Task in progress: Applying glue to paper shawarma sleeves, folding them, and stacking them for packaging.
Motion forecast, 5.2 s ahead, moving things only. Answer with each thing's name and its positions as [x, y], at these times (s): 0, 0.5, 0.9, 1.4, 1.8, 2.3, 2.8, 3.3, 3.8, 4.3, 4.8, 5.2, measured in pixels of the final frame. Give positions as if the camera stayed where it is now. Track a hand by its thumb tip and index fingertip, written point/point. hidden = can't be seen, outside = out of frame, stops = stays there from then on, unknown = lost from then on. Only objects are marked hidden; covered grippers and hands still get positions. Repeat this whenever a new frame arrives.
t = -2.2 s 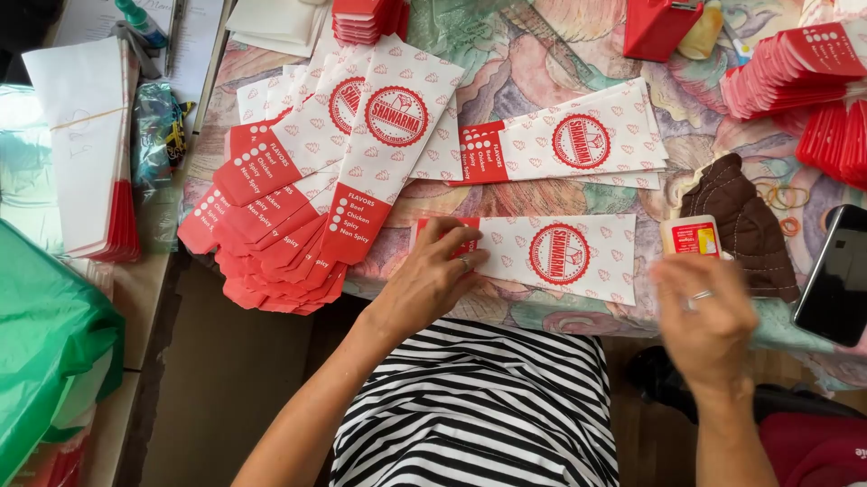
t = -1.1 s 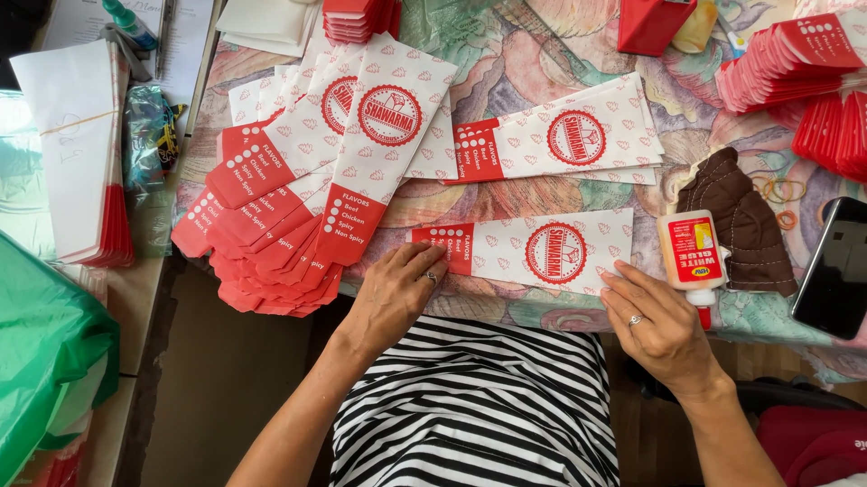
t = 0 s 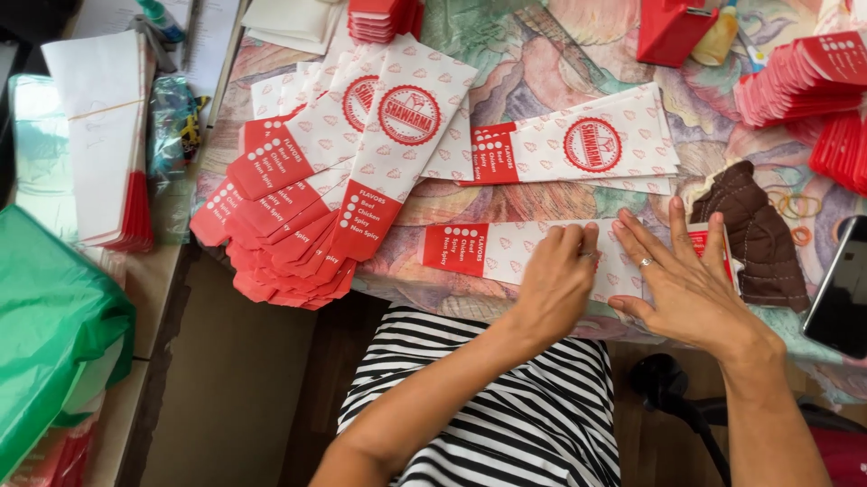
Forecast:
white glue bottle with red nozzle: [713, 257] [713, 257] [713, 257] [713, 257] [713, 257] [702, 271] [779, 290] [679, 295] [697, 287] [706, 292] [501, 253] [664, 253]
red and white shawarma sleeve: [536, 256] [543, 257] [546, 254] [468, 199] [344, 157] [355, 156] stops
red and white shawarma sleeve: [569, 146] [569, 146] [569, 146] [578, 143] [543, 235] [543, 238] [547, 237] [548, 235] [551, 234] [551, 229] [553, 218] [547, 236]
left hand: [583, 258]/[587, 235] [442, 249]/[433, 222] [520, 273]/[518, 229] [428, 222]/[418, 220] [415, 187]/[414, 175] [495, 261]/[489, 254] [492, 254]/[478, 254] [496, 246]/[485, 246] [489, 215]/[481, 212] [485, 209]/[478, 211] [489, 204]/[483, 205] [497, 245]/[489, 239]
right hand: [610, 304]/[616, 223] [613, 301]/[619, 220] [613, 306]/[621, 220] [589, 190]/[583, 168] [559, 279]/[557, 265] [684, 283]/[726, 252] [780, 300]/[816, 276] [661, 303]/[712, 295] [685, 291]/[728, 296] [692, 296]/[732, 304] [497, 265]/[527, 253] [680, 256]/[729, 250]

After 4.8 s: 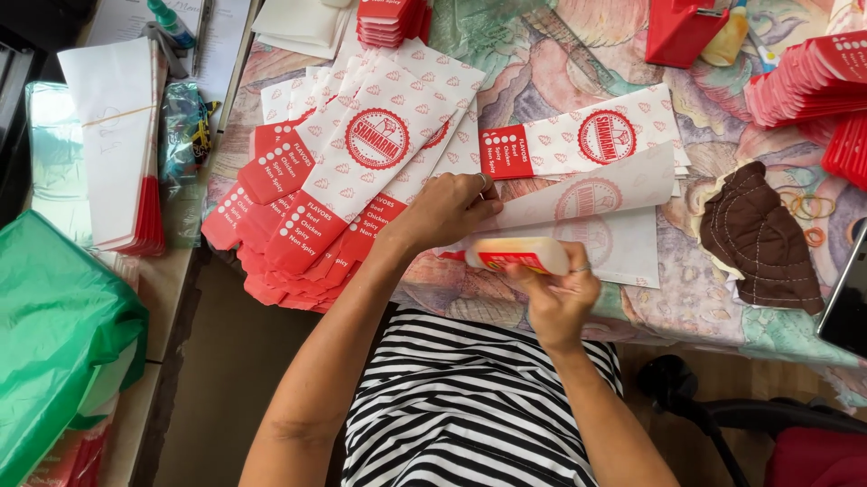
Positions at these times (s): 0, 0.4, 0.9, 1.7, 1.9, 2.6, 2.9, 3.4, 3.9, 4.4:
white glue bottle with red nozzle: [515, 256] [678, 255] [731, 286] [731, 286] [731, 286] [731, 286] [731, 286] [731, 286] [708, 274] [795, 292]
red and white shawarma sleeve: [562, 219] [556, 237] [554, 238] [556, 239] [553, 240] [555, 241] [539, 267] [355, 159] [375, 167] [375, 167]
red and white shawarma sleeve: [580, 139] [580, 139] [580, 139] [580, 139] [580, 139] [580, 139] [583, 136] [580, 214] [558, 243] [558, 240]
left hand: [497, 206]/[492, 206] [506, 246]/[498, 240] [466, 270]/[467, 252] [465, 257]/[468, 254] [521, 245]/[534, 222] [486, 262]/[482, 228] [489, 293]/[541, 259] [315, 156]/[310, 113] [509, 269]/[510, 255] [516, 257]/[504, 256]
right hand: [506, 266]/[536, 254] [691, 257]/[742, 251] [642, 286]/[633, 279] [635, 288]/[636, 207] [632, 287]/[632, 205] [634, 287]/[633, 202] [637, 183]/[636, 147] [645, 226]/[618, 222] [689, 282]/[732, 261] [770, 301]/[808, 284]

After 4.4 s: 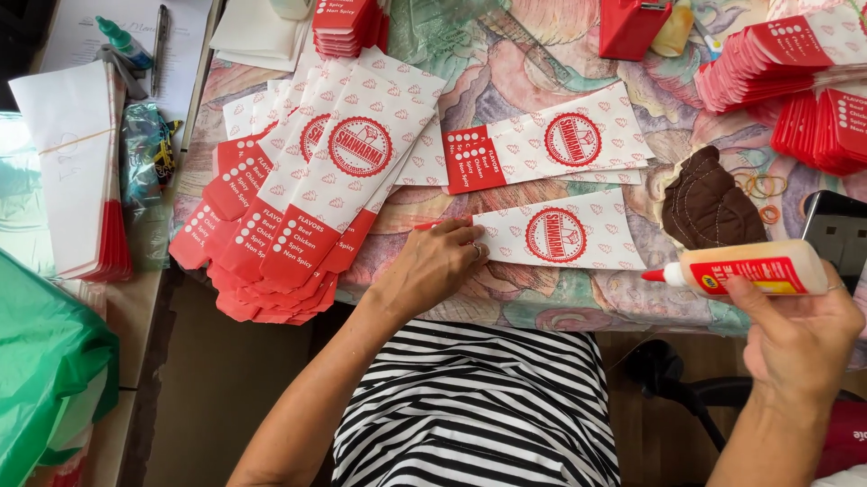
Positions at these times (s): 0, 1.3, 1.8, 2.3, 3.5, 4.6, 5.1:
white glue bottle with red nozzle: [744, 271] [709, 284] [511, 268] [635, 248] [681, 260] stops
red and white shawarma sleeve: [528, 237] [531, 231] [534, 222] [528, 232] [526, 241] [523, 273] [341, 166]
red and white shawarma sleeve: [546, 145] [546, 145] [546, 145] [546, 145] [546, 145] [546, 145] [527, 227]
left hand: [488, 256]/[478, 256] [473, 222]/[459, 223] [470, 212]/[465, 218] [474, 251]/[476, 244] [449, 287]/[426, 252] [464, 268]/[485, 236] [385, 186]/[384, 164]
right hand: [733, 281]/[766, 262] [698, 287]/[739, 284] [506, 279]/[536, 263] [654, 254]/[701, 233] [534, 269]/[550, 205] [563, 191]/[555, 147] [534, 269]/[526, 247]

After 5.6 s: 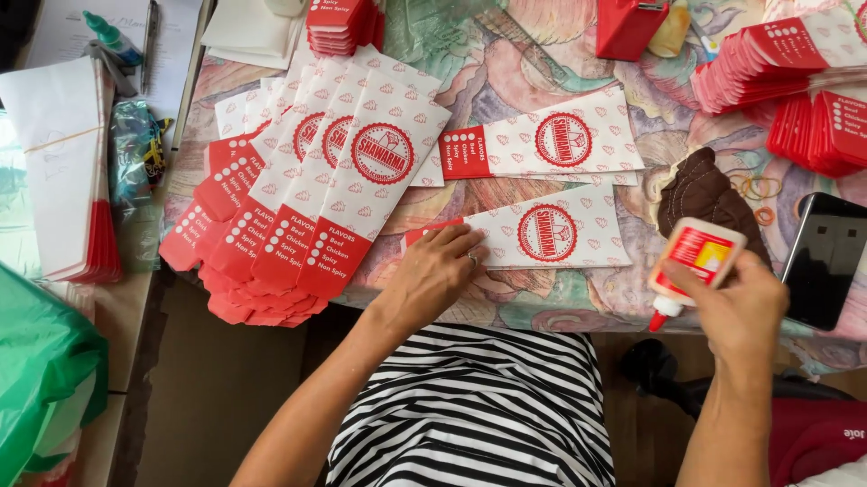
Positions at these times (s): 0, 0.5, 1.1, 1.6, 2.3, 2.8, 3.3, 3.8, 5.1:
white glue bottle with red nozzle: [694, 265] [632, 266] [705, 272] [556, 267] [667, 252] [675, 261] stops
red and white shawarma sleeve: [520, 235] [527, 230] [527, 229] [529, 222] [521, 234] [521, 237] [520, 235] [519, 235] [342, 155]
red and white shawarma sleeve: [538, 143] [538, 143] [538, 143] [538, 143] [538, 143] [538, 143] [538, 143] [538, 143] [534, 211]
left hand: [484, 266]/[484, 251] [476, 229]/[456, 238] [473, 228]/[453, 239] [471, 222]/[468, 229] [487, 256]/[480, 249] [504, 258]/[498, 224] [502, 260]/[498, 226] [549, 260]/[539, 222] [298, 172]/[308, 118]
right hand: [669, 266]/[697, 257] [606, 275]/[648, 264] [688, 270]/[737, 266] [543, 272]/[566, 265] [674, 240]/[712, 234] [580, 263]/[583, 255] [522, 264]/[532, 215] [533, 263]/[569, 188] [584, 238]/[548, 222]

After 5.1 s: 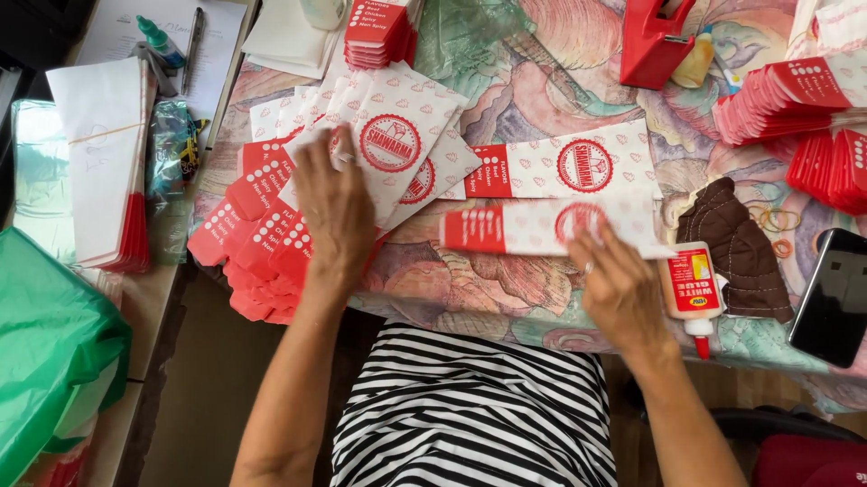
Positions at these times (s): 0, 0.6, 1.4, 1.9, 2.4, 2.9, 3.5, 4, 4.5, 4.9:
white glue bottle with red nozzle: [691, 288] [687, 291] [698, 285] [717, 291] [641, 283] [508, 259] [699, 268] stops
red and white shawarma sleeve: [368, 161] [415, 178] stops
red and white shawarma sleeve: [553, 227] [549, 252] [556, 243] [555, 239] [556, 238] [557, 228] [539, 242] stops
left hand: [326, 176]/[341, 124] [506, 268]/[514, 254] [512, 230]/[494, 235] [511, 222]/[493, 229] [510, 219]/[495, 229] [510, 217]/[507, 220] [497, 270]/[499, 257] [454, 267]/[464, 257] [459, 274]/[475, 261] [460, 277]/[468, 266]
right hand: [602, 257]/[567, 239] [679, 304]/[712, 269] [695, 297]/[746, 281] [717, 294]/[765, 296] [643, 289]/[686, 287] [506, 272]/[536, 251] [650, 265]/[654, 266] [615, 281]/[608, 273] [612, 277]/[606, 273] [602, 279]/[604, 273]

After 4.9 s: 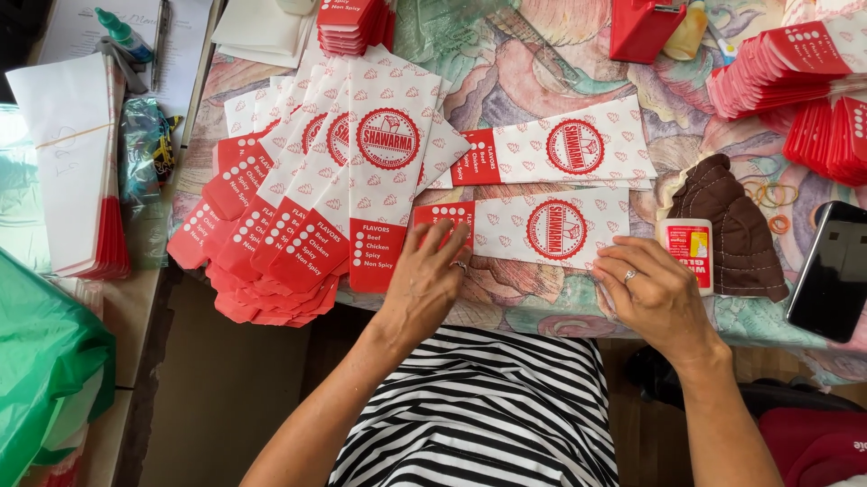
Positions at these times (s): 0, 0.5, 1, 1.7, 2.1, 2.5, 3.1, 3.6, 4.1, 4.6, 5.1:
white glue bottle with red nozzle: [687, 257] [687, 257] [687, 257] [687, 257] [687, 257] [687, 257] [769, 275] [616, 274] [716, 291] [507, 259] [644, 256]
red and white shawarma sleeve: [528, 230] [530, 229] [531, 229] [531, 231] [458, 206] [342, 144] stops
red and white shawarma sleeve: [549, 150] [549, 150] [549, 150] [559, 146] [569, 175] [535, 235] [535, 237] [537, 233] [540, 231] [545, 224] [533, 234]
left hand: [451, 270]/[459, 259] [490, 277]/[485, 249] [512, 234]/[521, 233] [552, 301]/[540, 221] [390, 206]/[400, 212] [359, 183]/[334, 179] [489, 253]/[489, 249] [491, 222]/[479, 221] [488, 208]/[482, 212] [492, 205]/[496, 200] [479, 256]/[504, 241]
right hand: [595, 267]/[597, 260] [605, 274]/[590, 202] [603, 272]/[591, 192] [607, 194]/[603, 174] [598, 195]/[590, 197] [637, 254]/[635, 256] [747, 284]/[790, 258] [591, 288]/[628, 273] [702, 295]/[744, 295] [490, 273]/[520, 258] [647, 264]/[674, 240]

